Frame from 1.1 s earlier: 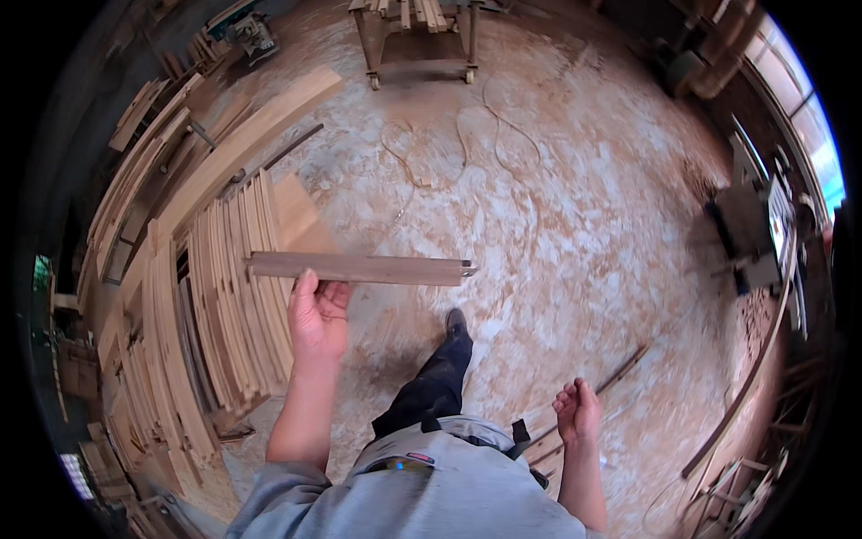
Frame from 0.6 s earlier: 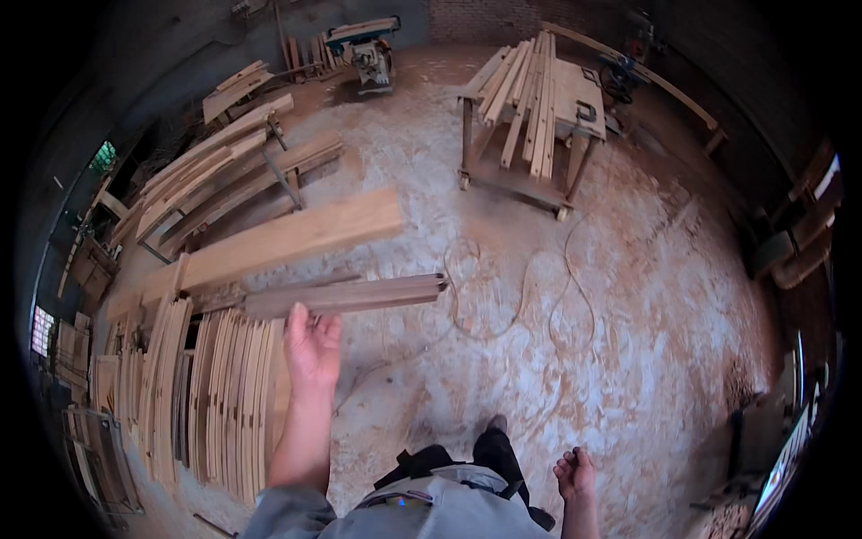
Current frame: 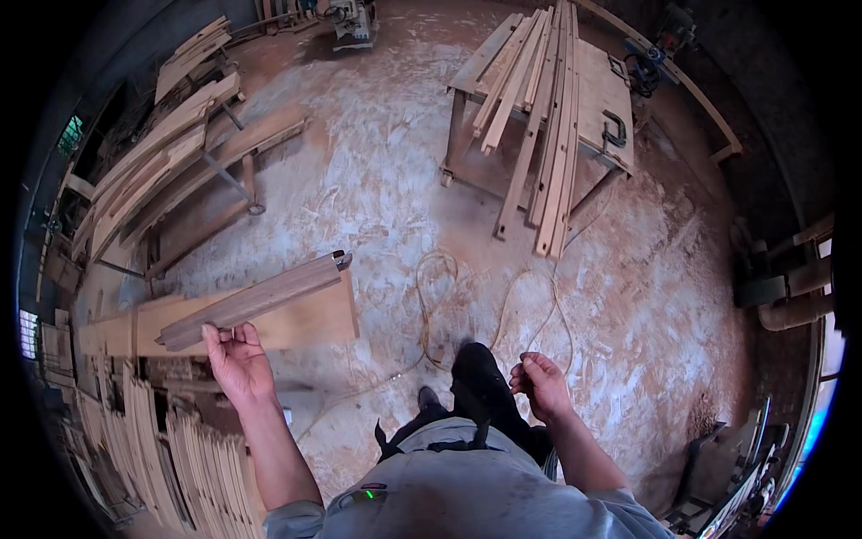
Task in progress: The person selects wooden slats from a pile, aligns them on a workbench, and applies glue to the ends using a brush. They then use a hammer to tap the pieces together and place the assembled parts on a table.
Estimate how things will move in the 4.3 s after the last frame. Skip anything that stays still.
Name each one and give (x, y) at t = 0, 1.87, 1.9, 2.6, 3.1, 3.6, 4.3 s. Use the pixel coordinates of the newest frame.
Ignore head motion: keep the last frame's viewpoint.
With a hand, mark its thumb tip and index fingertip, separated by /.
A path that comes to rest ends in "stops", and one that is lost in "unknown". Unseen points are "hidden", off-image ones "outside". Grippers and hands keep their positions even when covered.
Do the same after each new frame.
dark grooved wooden slat: (253, 300) (393, 4) (396, 1) outside outside outside outside
left hand: (202, 326)/(212, 327) (373, 2)/(374, 3) (370, 1)/(371, 3) (294, 18)/(304, 17) (298, 18)/(301, 18) outside outside
right hand: (529, 357)/(521, 358) outside/(405, 1) outside outside outside outside outside

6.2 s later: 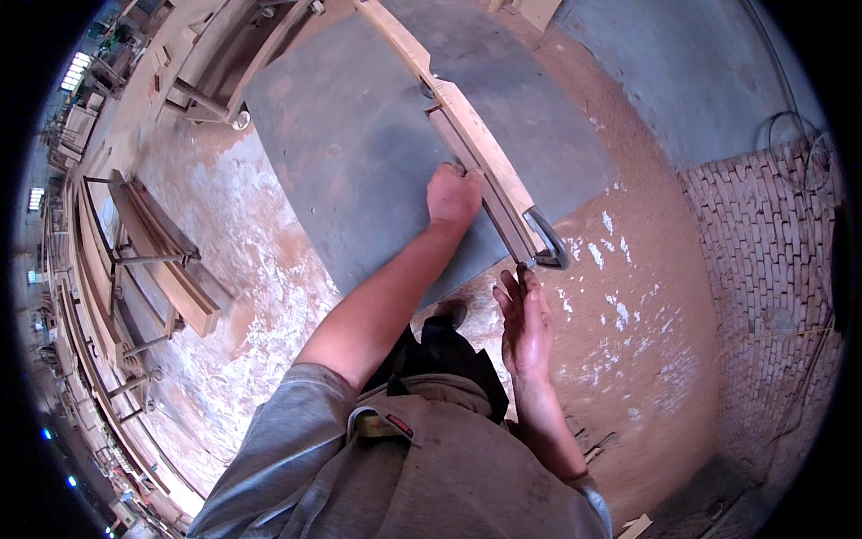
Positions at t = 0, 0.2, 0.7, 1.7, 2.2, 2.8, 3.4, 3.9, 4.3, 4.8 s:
dark grooved wooden slat: (482, 186) (482, 185) (480, 186) (480, 180) (468, 165) (453, 139) (425, 100) (406, 75) (391, 57) (375, 36)
left hand: (474, 172)/(462, 178) (479, 174)/(465, 179) (477, 177)/(462, 180) (476, 167)/(459, 168) (464, 150)/(450, 155) (448, 125)/(434, 131) (417, 91)/(404, 98) (397, 66)/(386, 76) (385, 48)/(377, 59) (376, 27)/(376, 36)
right hand: (534, 291)/(524, 271) (538, 292)/(526, 271) (546, 292)/(530, 271) (536, 280)/(522, 261) (523, 257)/(509, 242) (502, 226)/(488, 211) (459, 167)/(447, 160) (424, 120)/(422, 123) (405, 90)/(396, 94) (367, 56)/(363, 66)

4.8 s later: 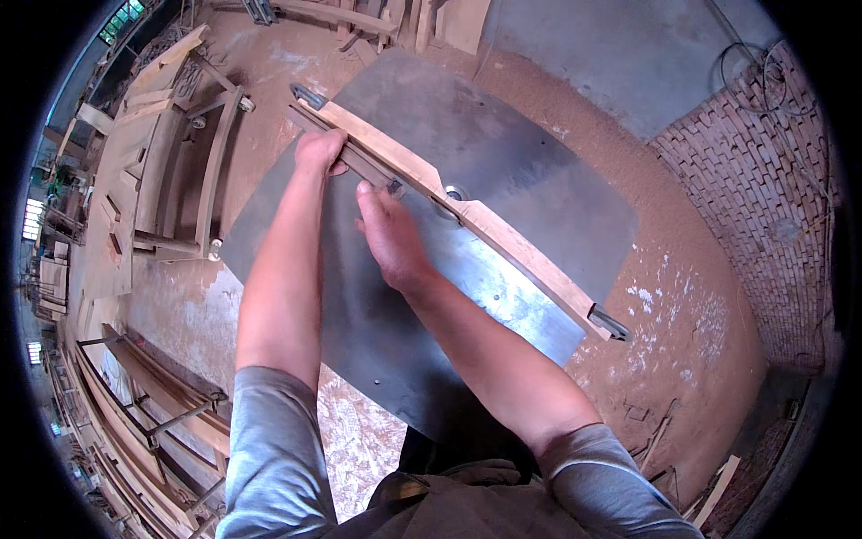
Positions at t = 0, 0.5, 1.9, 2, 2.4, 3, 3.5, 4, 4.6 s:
dark grooved wooden slat: (342, 146) (302, 241) (391, 362) (378, 367) (278, 477) outside outside outside outside
left hand: (340, 135)/(343, 145) (282, 245)/(286, 236) (282, 277)/(295, 281) (277, 289)/(293, 291) (273, 488)/(270, 471) outside outside outside outside
right hand: (362, 193)/(354, 199) (462, 331)/(450, 320) (392, 421)/(401, 398) (385, 424)/(392, 402) (317, 494)/(311, 477) (293, 521)/(294, 514) outside outside outside

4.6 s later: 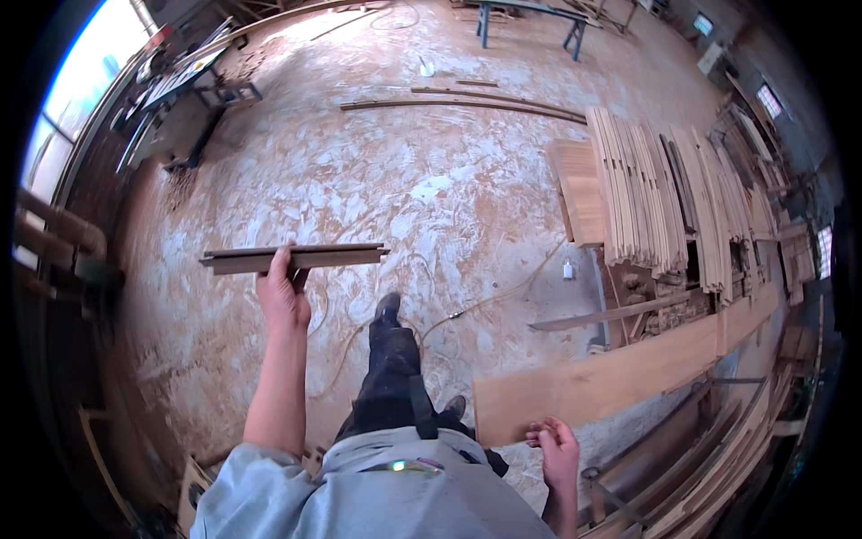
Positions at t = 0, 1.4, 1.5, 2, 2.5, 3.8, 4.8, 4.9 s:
dark grooved wooden slat: (294, 257) (431, 20) (437, 19) (466, 19) (448, 5) (451, 7) (464, 15) (461, 16)
left hand: (285, 250)/(282, 247) (433, 16)/(426, 18) (442, 15)/(435, 17) (478, 11)/(470, 10) (455, 4)/(443, 6) (454, 7)/(449, 7) (464, 14)/(465, 18) (461, 14)/(462, 18)
right hand: (543, 432)/(542, 420) (471, 42)/(475, 41) (471, 37)/(475, 35) (486, 30)/(488, 32) (525, 37)/(525, 40) (498, 21)/(497, 23) (483, 15)/(484, 17) (475, 16)/(476, 19)

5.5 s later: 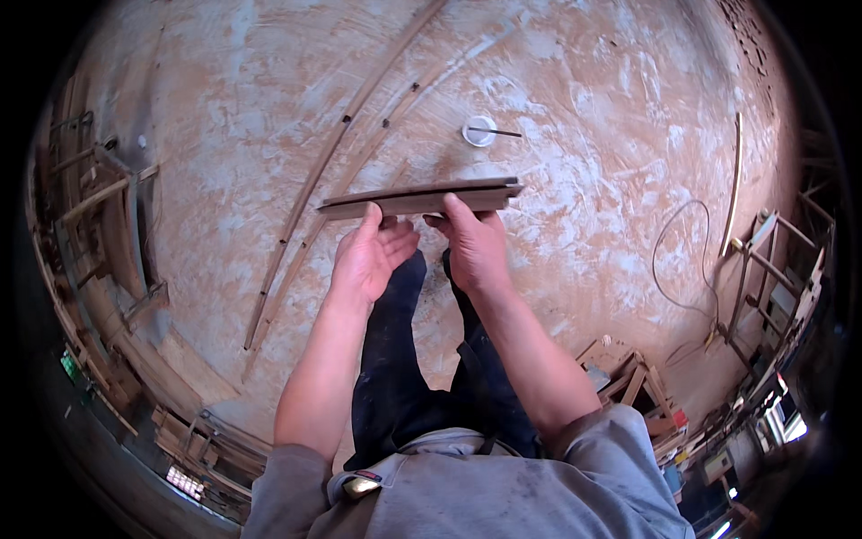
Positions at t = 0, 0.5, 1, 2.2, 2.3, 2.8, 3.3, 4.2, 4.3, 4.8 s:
dark grooved wooden slat: (420, 199) (412, 174) (371, 102) (382, 83) (388, 81) (399, 84) (390, 83) (403, 81) stops
left hand: (380, 212)/(392, 215) (412, 192)/(404, 165) (373, 107)/(359, 94) (376, 80)/(367, 68) (386, 78)/(377, 67) (405, 84)/(398, 75) (378, 71)/(374, 63) (375, 188)/(371, 183) (371, 215)/(367, 206) (362, 217)/(359, 211)
right hand: (450, 197)/(450, 186) (401, 194)/(414, 172) (426, 173)/(430, 163) (474, 127)/(474, 108) (473, 124)/(474, 106) (477, 111)/(475, 99) (524, 201)/(537, 191) (583, 282)/(589, 273) (583, 250)/(587, 239) (523, 160)/(521, 163)

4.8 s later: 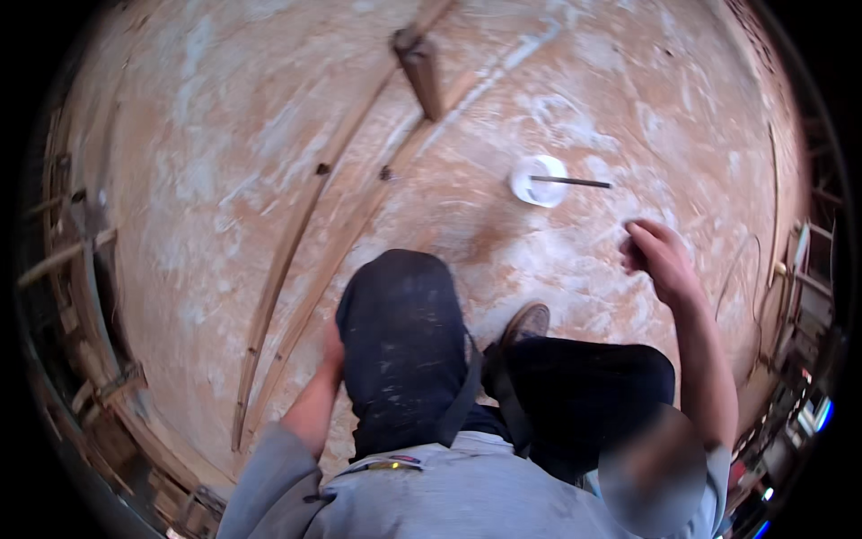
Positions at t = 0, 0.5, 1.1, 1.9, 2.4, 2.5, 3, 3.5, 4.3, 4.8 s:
light grooved wooden slat: hidden (376, 199) (422, 174) (522, 171) (497, 178) (482, 175) (458, 188) (483, 172) (482, 202) (481, 213)
thin dark glue brush: (571, 182) (568, 177) (568, 195) (709, 218) (694, 190) (665, 183) (582, 190) (673, 200) (686, 196) (690, 189)
left hand: (359, 318)/(354, 309) (323, 258)/(321, 229) (366, 217)/(359, 184) (466, 204)/(465, 170) (441, 214)/(439, 174) (435, 215)/(426, 175) (422, 233)/(399, 195) (441, 208)/(424, 171) (439, 241)/(435, 197) (438, 251)/(434, 206)
right hand: (633, 225)/(622, 229) (586, 177)/(578, 180) (571, 194)/(566, 199) (709, 228)/(696, 219) (699, 196)/(686, 188) (672, 184)/(658, 180) (590, 184)/(580, 188) (681, 201)/(666, 201) (690, 189)/(677, 187) (689, 172)/(679, 181)

